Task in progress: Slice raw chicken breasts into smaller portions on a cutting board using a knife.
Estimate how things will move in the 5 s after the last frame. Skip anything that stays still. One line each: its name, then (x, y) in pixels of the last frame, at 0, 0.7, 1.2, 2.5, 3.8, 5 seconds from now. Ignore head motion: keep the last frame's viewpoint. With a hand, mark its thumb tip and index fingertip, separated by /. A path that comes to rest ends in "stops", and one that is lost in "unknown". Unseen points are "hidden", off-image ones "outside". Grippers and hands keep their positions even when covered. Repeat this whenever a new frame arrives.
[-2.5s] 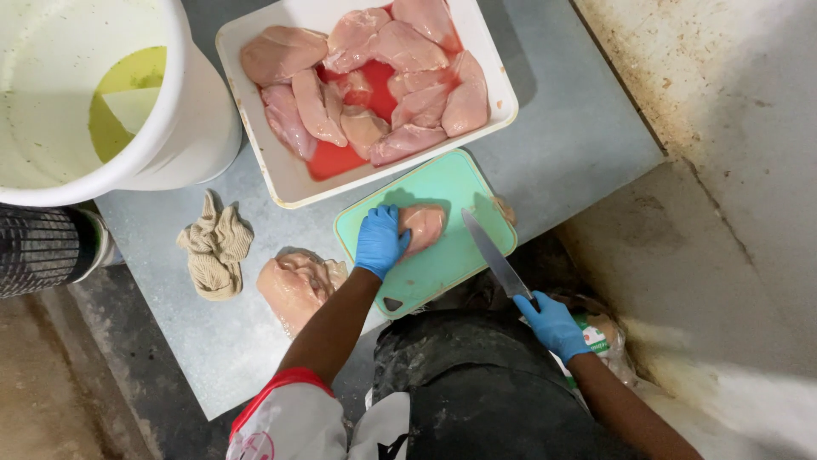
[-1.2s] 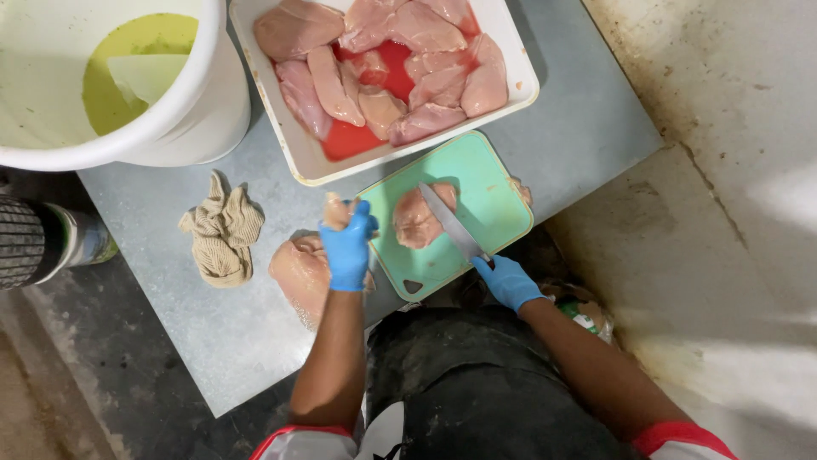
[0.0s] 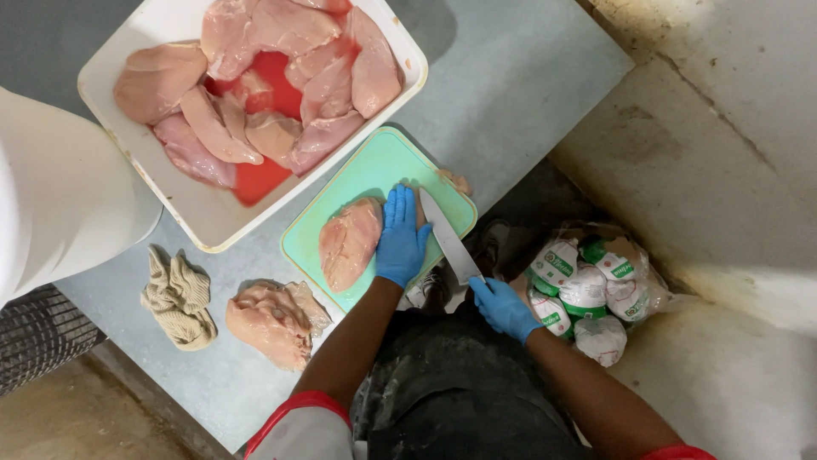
large kitchen knife: (452, 245) (455, 259) (462, 279) (456, 263) (494, 252) (464, 267)
plump raw chicken breast: (350, 243) (350, 243) (350, 243) (350, 243) (373, 257) (407, 251)
left hand: (430, 222)/(409, 191) (433, 222)/(414, 191) (432, 222)/(414, 189) (409, 216)/(410, 207) (374, 280)/(354, 235) (423, 285)/(422, 247)
right hand: (468, 275)/(474, 303) (474, 273)/(482, 295) (476, 302)/(488, 322) (480, 291)/(496, 321) (511, 306)/(522, 307) (495, 298)/(500, 326)

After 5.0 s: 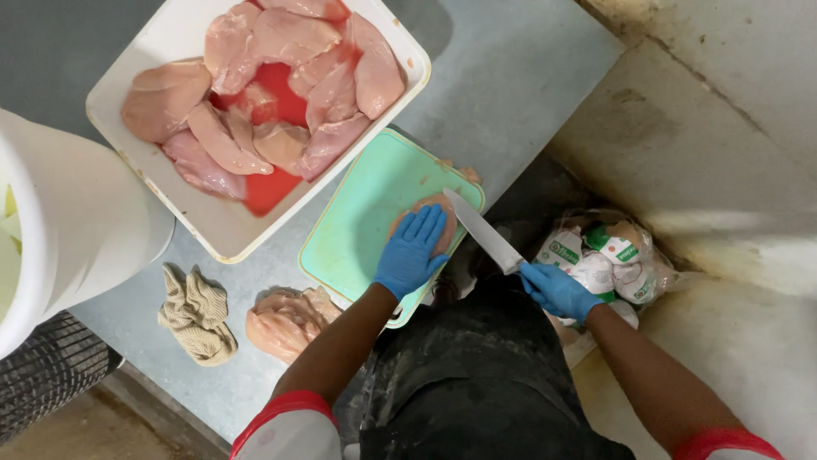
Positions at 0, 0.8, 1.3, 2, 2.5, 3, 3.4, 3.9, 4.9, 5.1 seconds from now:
large kitchen knife: (485, 235) (463, 222) (452, 237) (444, 264) (448, 304) (501, 260) (506, 233) (486, 266) (445, 246) (456, 263)
plump raw chicken breast: (428, 226) (421, 225) (421, 226) (424, 228) (426, 238) (426, 234) (435, 227) (428, 247) (415, 244) (415, 244)
thin chicken slice: hidden hidden hidden hidden hidden (413, 246) (314, 346) (266, 341) stops
left hand: (448, 255)/(444, 217) (444, 255)/(445, 216) (445, 255)/(447, 217) (442, 252)/(445, 216) (429, 237)/(445, 213) (400, 252)/(421, 234) (305, 354)/(300, 335) (428, 289)/(429, 255) (431, 277)/(436, 239) (431, 274)/(436, 238)
right hand: (520, 262)/(526, 289) (493, 243)/(513, 264) (471, 248)/(492, 268) (464, 269)/(488, 290) (469, 310)/(497, 326) (529, 295)/(542, 299) (526, 274)/(535, 283) (512, 297)/(520, 325) (457, 255)/(481, 280) (477, 275)/(502, 295)

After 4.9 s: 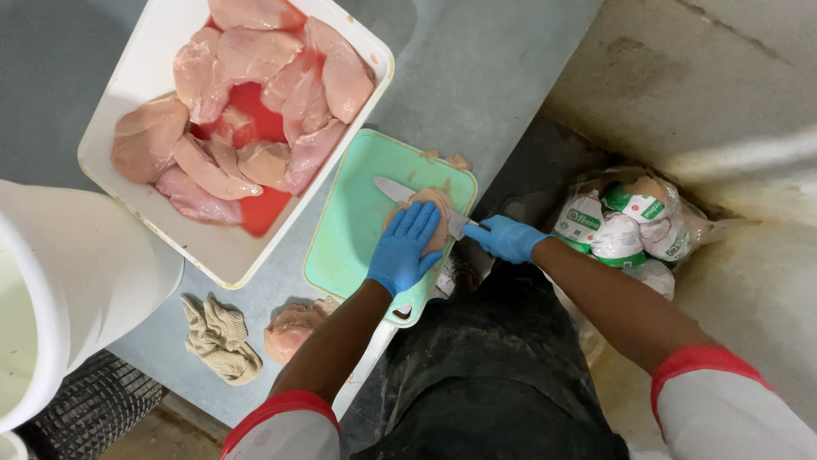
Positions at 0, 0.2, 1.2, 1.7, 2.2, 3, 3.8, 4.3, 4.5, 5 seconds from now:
large kitchen knife: (449, 220) (463, 236) (423, 260) (466, 289) (505, 231) (486, 238) (445, 225) (436, 238) (450, 253) (413, 257)
plump raw chicken breast: (423, 224) (422, 224) (420, 222) (423, 236) (408, 246) (422, 238) (419, 229) (416, 226) stops
thin chicken slice: hidden hidden hidden (422, 227) (375, 321) (284, 335) stops
left hand: (441, 253)/(439, 214) (440, 251)/(439, 214) (441, 245)/(441, 210) (421, 207)/(434, 198) (374, 331)/(373, 316) (445, 261)/(441, 218) (436, 254)/(436, 216) (432, 250)/(436, 215) (434, 246)/(437, 212) (435, 243)/(439, 209)
right hand: (463, 227)/(490, 249) (486, 245)/(514, 261) (438, 269)/(466, 286) (508, 305)/(527, 307) (530, 264)/(544, 263) (517, 264)/(532, 291) (462, 233)/(487, 258) (449, 251)/(473, 269) (463, 260)/(491, 280) (432, 267)/(460, 285)

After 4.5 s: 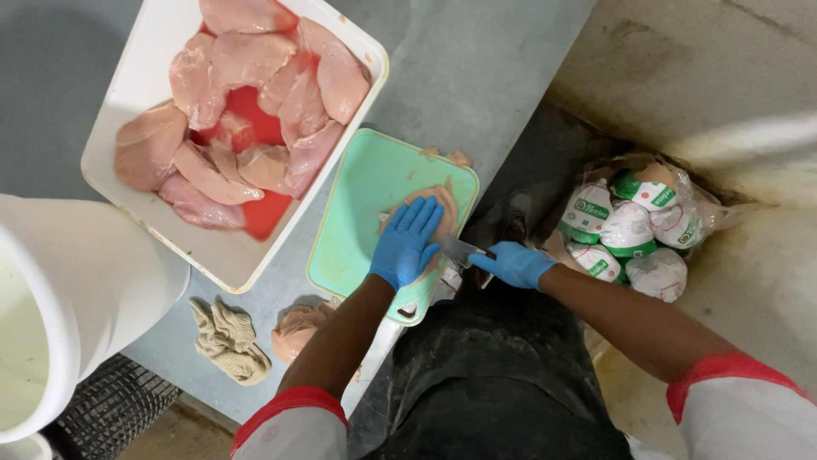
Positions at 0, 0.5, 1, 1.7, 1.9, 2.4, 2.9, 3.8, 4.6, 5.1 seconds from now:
large kitchen knife: (456, 250) (419, 255) (437, 305) (486, 243) (484, 232) (481, 246) (455, 241) (445, 270) (419, 287) (420, 327)
plump raw chicken breast: (421, 224) (418, 221) (413, 236) (409, 245) (409, 245) (420, 247) (410, 248) (408, 241) (405, 237) (392, 246)
thin chicken slice: hidden hidden (412, 230) (341, 350) (320, 343) (280, 351) stops
left hand: (439, 243)/(441, 210) (441, 240)/(443, 206) (415, 207)/(431, 188) (333, 364)/(324, 355) (296, 349)/(285, 337) (438, 271)/(436, 233) (428, 270)/(431, 232) (424, 266)/(430, 232) (426, 259)/(428, 226) (409, 259)/(412, 227)
right hand: (468, 256)/(497, 276) (438, 265)/(466, 281) (474, 308)/(505, 315) (522, 270)/(538, 276) (519, 262)/(531, 281) (511, 274)/(531, 300) (485, 267)/(508, 294) (460, 278)/(486, 302) (430, 297)/(459, 318) (441, 343)/(471, 360)

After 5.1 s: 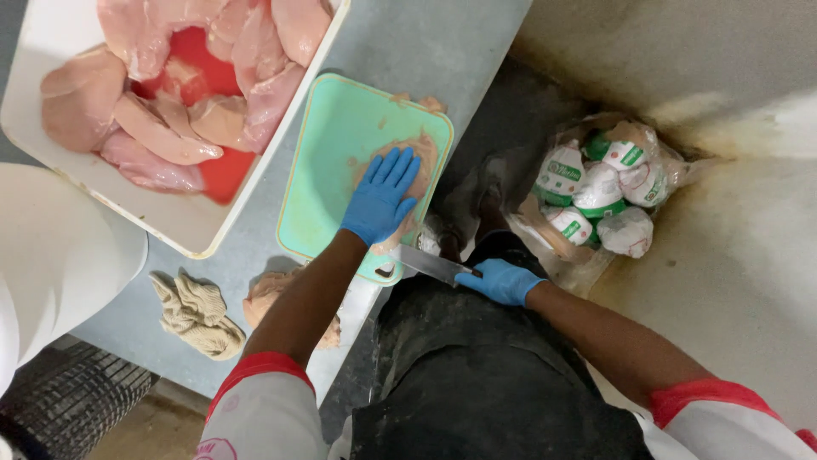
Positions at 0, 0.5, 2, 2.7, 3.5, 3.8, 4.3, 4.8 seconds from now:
large kitchen knife: (431, 264) (458, 276) (451, 207) (487, 167) (434, 182) (473, 193) (472, 180) (426, 209)
plump raw chicken breast: (400, 183) (410, 210) (421, 180) (403, 211) (396, 206) (398, 204) (338, 298) (369, 244)
thin chicken slice: hidden (408, 203) (316, 305) (292, 336) stops
left hand: (416, 199)/(418, 164) (401, 192)/(400, 186) (280, 317)/(257, 309) (403, 183)/(399, 179) (400, 187)/(399, 185) (394, 182)/(393, 180) (360, 269)/(360, 265) (350, 231)/(347, 228)
right hand: (455, 277)/(484, 293) (499, 283)/(532, 283) (488, 232)/(500, 218) (511, 197)/(528, 199) (474, 211)/(494, 207) (525, 222)/(548, 220) (512, 201)/(538, 193) (469, 226)/(491, 214)

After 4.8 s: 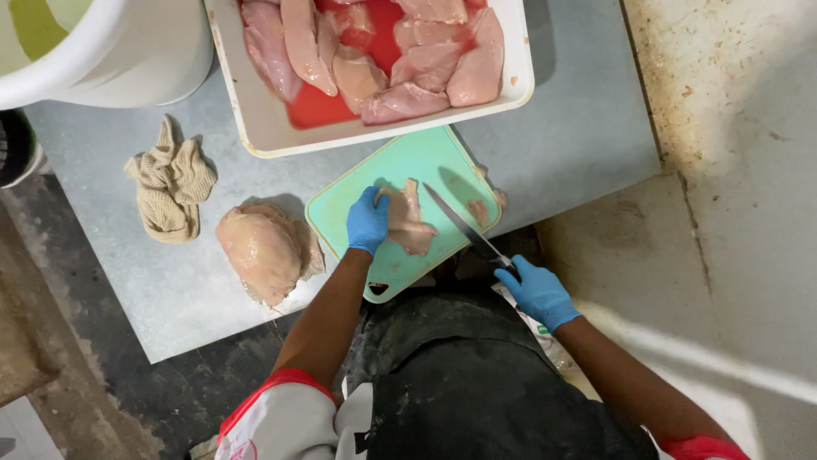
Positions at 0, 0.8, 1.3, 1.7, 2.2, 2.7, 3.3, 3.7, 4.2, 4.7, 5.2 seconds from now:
large kitchen knife: (468, 231) (471, 247) (488, 217) (516, 213) (519, 218) (520, 208) (521, 217) (522, 214) (523, 216) (523, 220) (543, 235)
green cutting board: (403, 210) (403, 210) (403, 210) (403, 210) (371, 200) (356, 216) (360, 203) stops
plump raw chicken breast: (403, 218) (395, 214) (301, 253) (215, 250) stops
small chicken scraps: (480, 211) (480, 211) (467, 187) (454, 214) (454, 214) (454, 214) (456, 209) (454, 211) (452, 188) (456, 174) (455, 141)
long raw chicken breast: (306, 45) (306, 45) (306, 45) (306, 45) (306, 45) (306, 45) (306, 45) (306, 45) (306, 45) (306, 45) (251, 15)
left hand: (386, 196)/(381, 193) (375, 189)/(374, 188) (296, 244)/(293, 239) (416, 244)/(405, 207) (374, 267)/(404, 236) (386, 276)/(389, 240) (424, 240)/(425, 218) (429, 233)/(428, 226) (437, 201)/(444, 198) (457, 194)/(457, 173) (270, 21)/(233, 17)
right hand: (496, 270)/(511, 274) (501, 283)/(520, 291) (497, 260)/(514, 258) (513, 260)/(526, 265) (520, 263)/(525, 270) (524, 255)/(530, 261) (525, 261)/(529, 268) (527, 260)/(530, 266) (527, 260)/(532, 263) (527, 264)/(533, 279) (538, 278)/(546, 298)

